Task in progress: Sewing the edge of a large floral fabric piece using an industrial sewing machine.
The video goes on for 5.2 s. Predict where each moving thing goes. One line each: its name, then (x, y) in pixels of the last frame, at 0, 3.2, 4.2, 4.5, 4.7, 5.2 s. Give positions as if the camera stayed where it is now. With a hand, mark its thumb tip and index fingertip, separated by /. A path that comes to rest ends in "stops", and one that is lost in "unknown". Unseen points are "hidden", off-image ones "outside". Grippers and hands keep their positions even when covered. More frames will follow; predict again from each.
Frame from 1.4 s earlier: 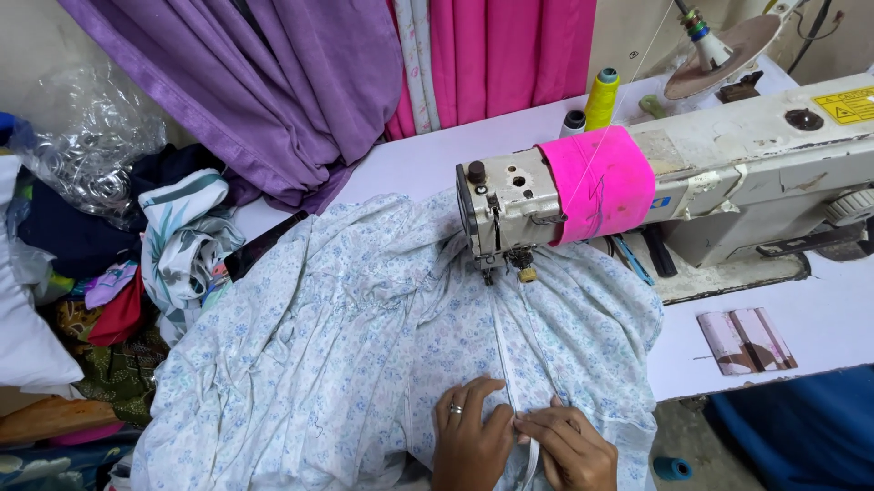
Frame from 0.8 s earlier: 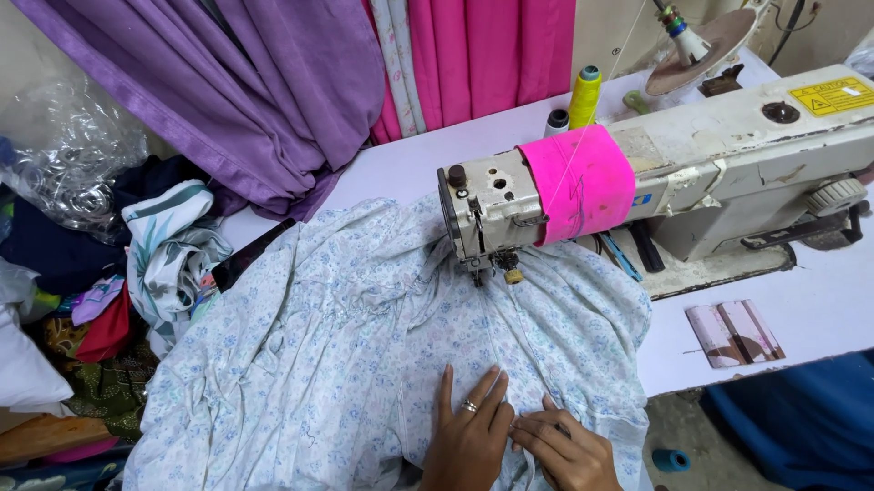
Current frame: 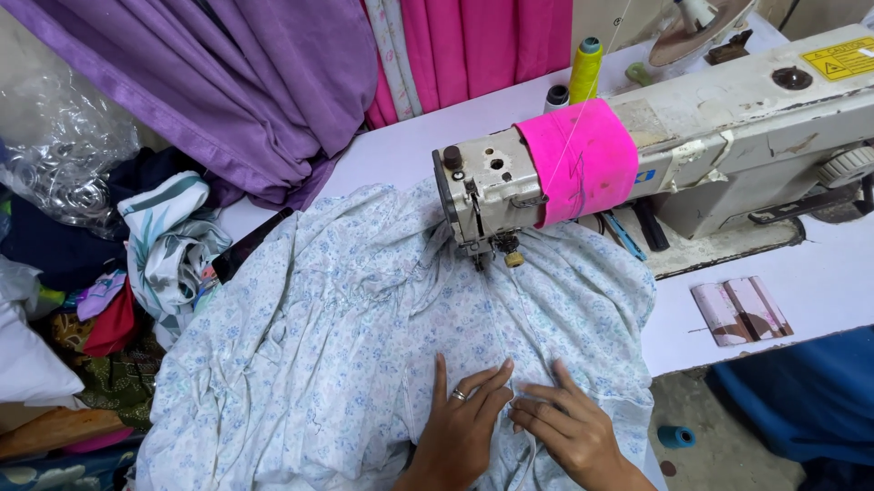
light blue floral fabric: (389, 341) (353, 327) (349, 296) (351, 288) (349, 280) (340, 294)
left hand: (497, 408)/(511, 398) (437, 195)/(448, 200) (438, 172)/(442, 170) (437, 165)/(440, 164) (437, 161)/(439, 160) (443, 151)/(429, 141)
right hand: (516, 420)/(514, 416) (516, 374)/(504, 364) (503, 335)/(506, 340) (498, 322)/(501, 334) (494, 312)/(501, 321) (493, 306)/(487, 305)

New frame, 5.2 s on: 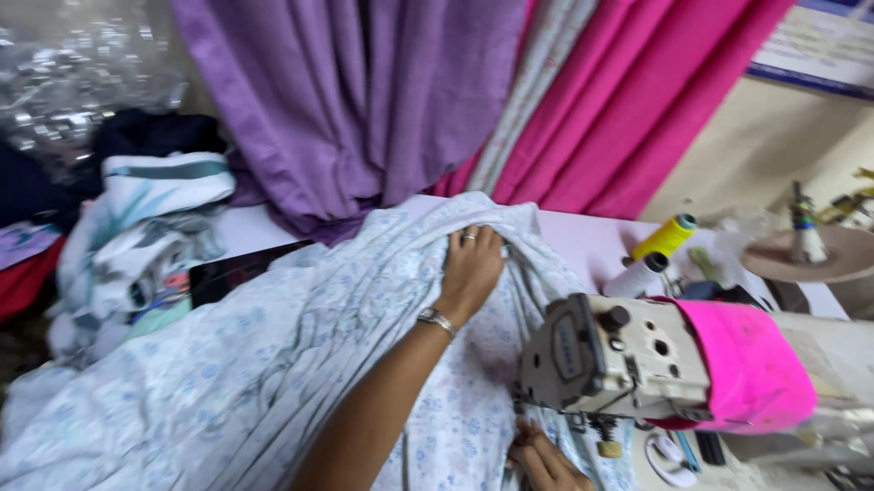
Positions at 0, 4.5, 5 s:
light blue floral fabric: (335, 368) (332, 428) (333, 416)
left hand: (507, 254)/(497, 238) (408, 351)/(403, 348) (422, 328)/(416, 330)
right hand: (515, 456)/(507, 451) outside (416, 410)/(424, 402)

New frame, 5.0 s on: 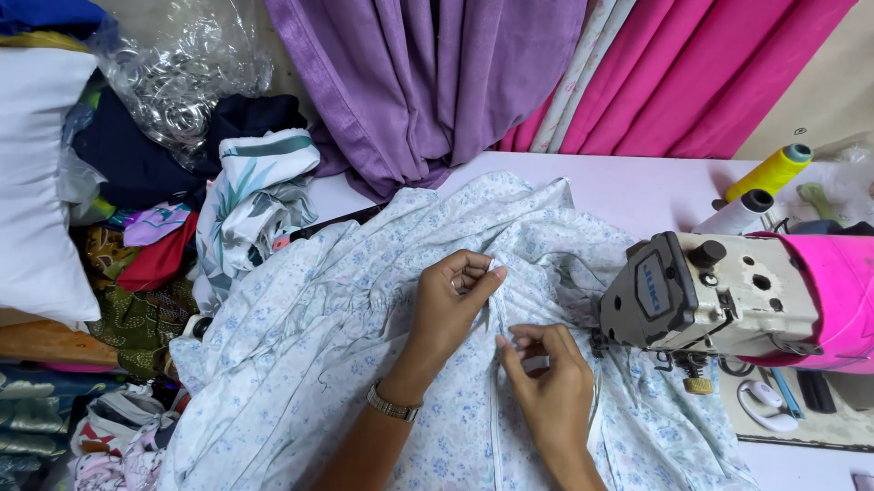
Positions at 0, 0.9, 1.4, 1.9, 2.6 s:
light blue floral fabric: (430, 348) (438, 345) (445, 344) (435, 346) (463, 409)
left hand: (505, 270)/(499, 273) (535, 262)/(518, 264) (542, 262)/(523, 263) (509, 340)/(509, 310) (603, 490)/(580, 461)
right hand: (503, 344)/(509, 338) (536, 349)/(530, 349) (546, 350)/(539, 350) (593, 455)/(578, 456) outside

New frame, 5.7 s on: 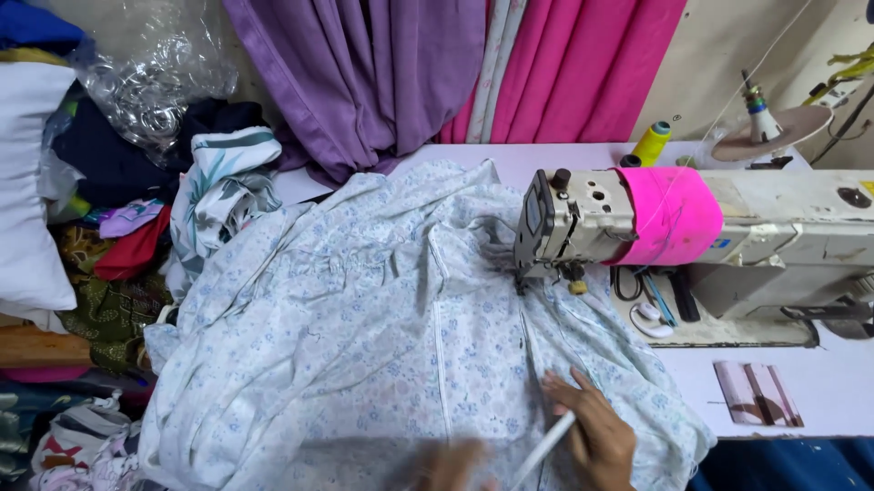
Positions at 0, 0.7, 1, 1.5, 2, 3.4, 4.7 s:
light blue floral fabric: (403, 341) (400, 320) (398, 330) (412, 326) (425, 329) (433, 333) (441, 337)
white elastic strip: (544, 447) (547, 446) (547, 457) (542, 444) (545, 461) outside (558, 464)
left hand: (469, 451)/(438, 406) (462, 404)/(462, 379) (523, 415)/(516, 392) (540, 454)/(524, 416) (530, 454)/(525, 412) outside/(530, 426) (532, 422)/(525, 412)
right hand: (554, 410)/(545, 394) (548, 412)/(526, 413) (549, 420)/(526, 417) (554, 432)/(526, 428) (565, 437)/(540, 426) (560, 460)/(545, 460) (564, 462)/(548, 467)

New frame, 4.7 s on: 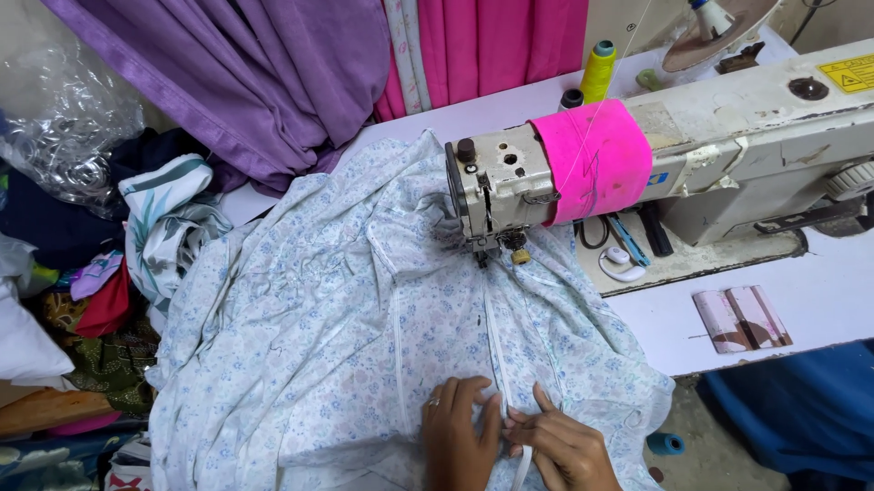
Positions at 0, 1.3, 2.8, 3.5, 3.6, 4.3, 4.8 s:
light blue floral fabric: (389, 334) (399, 333) (385, 335) (366, 322) (365, 321) (358, 321) (347, 318)
white elastic strip: (516, 439) (513, 455) (504, 458) (510, 437) (507, 435) (510, 422) (499, 421)
left hand: (498, 396)/(490, 387) (506, 420)/(506, 388) (511, 405)/(511, 410) (501, 399)/(504, 427) (500, 407)/(501, 423) (466, 250)/(449, 258) (468, 241)/(454, 254)
right hand: (520, 437)/(508, 442) (519, 453)/(516, 450) (518, 428)/(508, 397) (504, 400)/(495, 383) (501, 398)/(496, 388) (503, 400)/(489, 386) (491, 393)/(480, 389)

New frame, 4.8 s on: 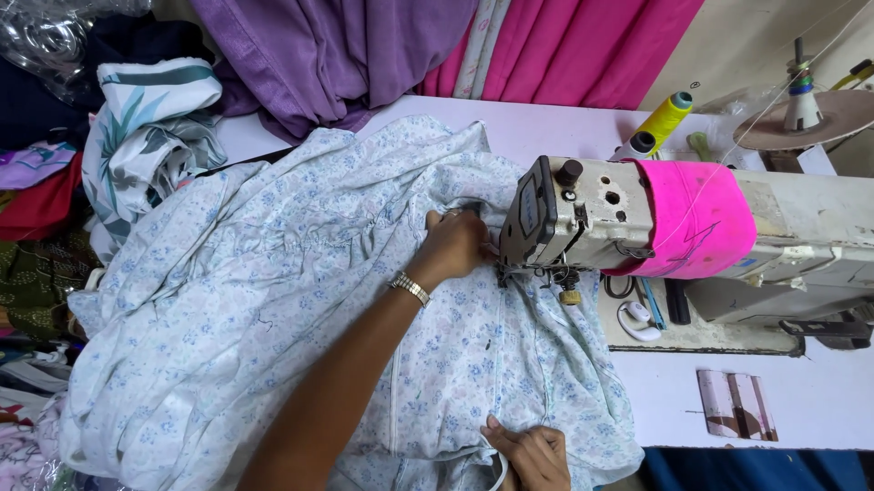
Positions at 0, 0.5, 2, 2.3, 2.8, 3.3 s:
light blue floral fabric: (348, 311) (339, 309) (332, 296) (332, 290) (339, 273) (354, 252)
white elastic strip: (500, 469) (492, 463) (481, 392) (480, 384) (486, 363) (488, 343)
left hand: (496, 259)/(479, 270) (477, 239)/(485, 244) (469, 191)/(482, 198) (467, 185)/(483, 193) (468, 172)/(480, 183) (480, 158)/(479, 162)
right hand: (496, 435)/(482, 427) (493, 424)/(479, 420) (502, 370)/(480, 360) (507, 365)/(481, 353) (502, 336)/(486, 337) (505, 322)/(489, 315)

